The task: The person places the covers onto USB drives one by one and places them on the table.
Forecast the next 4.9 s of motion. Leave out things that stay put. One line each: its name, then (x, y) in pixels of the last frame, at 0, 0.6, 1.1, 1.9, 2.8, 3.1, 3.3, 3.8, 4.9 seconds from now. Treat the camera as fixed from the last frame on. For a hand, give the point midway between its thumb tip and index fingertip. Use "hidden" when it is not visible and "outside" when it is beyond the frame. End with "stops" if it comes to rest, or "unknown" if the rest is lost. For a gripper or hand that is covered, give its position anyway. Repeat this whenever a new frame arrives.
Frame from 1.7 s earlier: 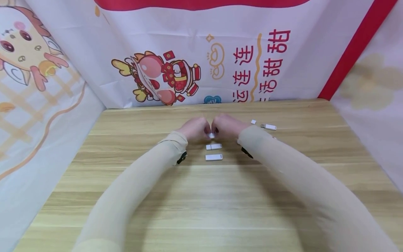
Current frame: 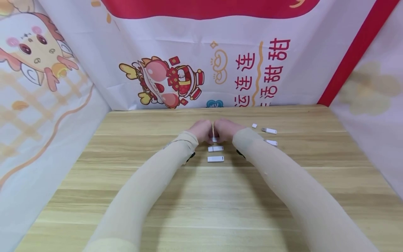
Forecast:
white USB drive with green band: hidden hidden (276, 151) (276, 151) (274, 150) (274, 151) (273, 151) (272, 153) (250, 183)
rounded white USB cap: hidden (243, 144) (243, 144) (243, 144) (243, 144) hidden hidden hidden (223, 192)
left hand: (210, 140) (210, 135) (231, 124) (245, 145) (242, 145) (241, 146) (241, 147) (242, 152) (222, 191)
right hand: (214, 139) (218, 128) (246, 117) (275, 143) (273, 151) (271, 153) (270, 153) (271, 157) (246, 185)

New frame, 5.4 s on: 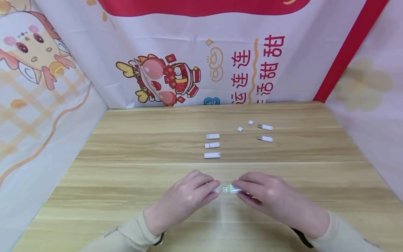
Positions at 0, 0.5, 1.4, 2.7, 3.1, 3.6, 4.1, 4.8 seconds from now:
white USB drive with green band: (233, 189) (232, 190) (228, 183) (226, 184) (223, 186) (221, 182) (216, 171) (213, 167)
rounded white USB cap: (217, 190) (219, 191) (220, 183) (219, 184) (218, 186) (215, 182) (212, 171) (210, 166)
left hand: (216, 189) (219, 191) (219, 184) (217, 184) (215, 185) (213, 182) (209, 173) (206, 168)
right hand: (232, 190) (230, 190) (225, 185) (222, 184) (219, 186) (218, 183) (212, 174) (211, 167)

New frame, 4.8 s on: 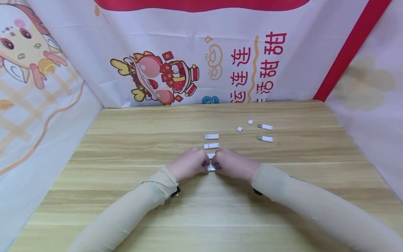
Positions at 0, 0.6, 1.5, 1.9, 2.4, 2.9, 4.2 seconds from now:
white USB drive: (266, 139) (266, 139) (266, 139) (266, 139) (267, 139) (268, 139) (243, 178)
square white USB cap: (240, 129) (240, 129) (240, 129) (240, 129) (242, 130) (244, 131) (217, 179)
left hand: (206, 170) (206, 170) (221, 145) (238, 130) (240, 131) (242, 133) (218, 181)
right hand: (210, 169) (212, 168) (245, 143) (269, 134) (264, 139) (265, 140) (241, 181)

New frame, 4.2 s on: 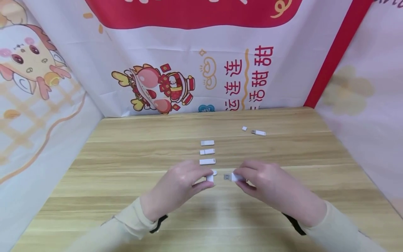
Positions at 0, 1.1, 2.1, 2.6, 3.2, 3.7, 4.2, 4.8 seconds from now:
white USB drive: (234, 177) (223, 192) (220, 189) (221, 190) (223, 189) (228, 188) (233, 166) (232, 140)
square white USB cap: (210, 178) (209, 193) (211, 190) (212, 190) (216, 189) (221, 188) (229, 166) (230, 141)
left hand: (211, 181) (210, 195) (211, 192) (211, 192) (215, 190) (221, 190) (227, 168) (224, 142)
right hand: (232, 180) (219, 193) (215, 191) (216, 192) (219, 190) (224, 189) (231, 167) (229, 141)

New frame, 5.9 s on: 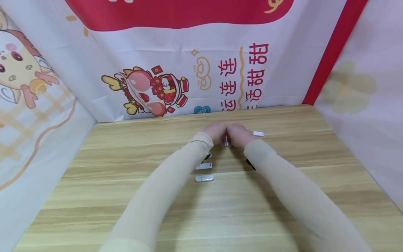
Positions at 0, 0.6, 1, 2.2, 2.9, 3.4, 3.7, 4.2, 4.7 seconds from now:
white USB drive: (257, 133) (257, 133) hidden (256, 134) (266, 128) (256, 155) (247, 174) (237, 190) (228, 192)
square white USB cap: hidden hidden hidden (244, 130) (237, 126) (212, 163) (207, 185) (209, 199) (208, 198)
left hand: (221, 143) (219, 143) (219, 145) (240, 133) (234, 130) (214, 161) (212, 180) (214, 194) (214, 195)
right hand: (226, 141) (226, 142) (228, 142) (253, 136) (264, 132) (253, 159) (242, 178) (234, 193) (226, 194)

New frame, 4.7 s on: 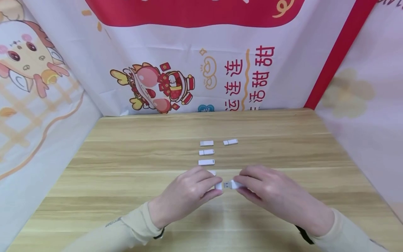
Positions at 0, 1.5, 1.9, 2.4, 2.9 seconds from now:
white USB drive: (234, 185) (227, 184) (229, 185) (237, 166) (241, 145)
square white USB cap: (219, 186) (221, 185) (224, 185) (230, 166) (237, 145)
left hand: (219, 188) (220, 186) (222, 185) (230, 168) (234, 147)
right hand: (232, 186) (224, 187) (225, 183) (232, 169) (238, 146)

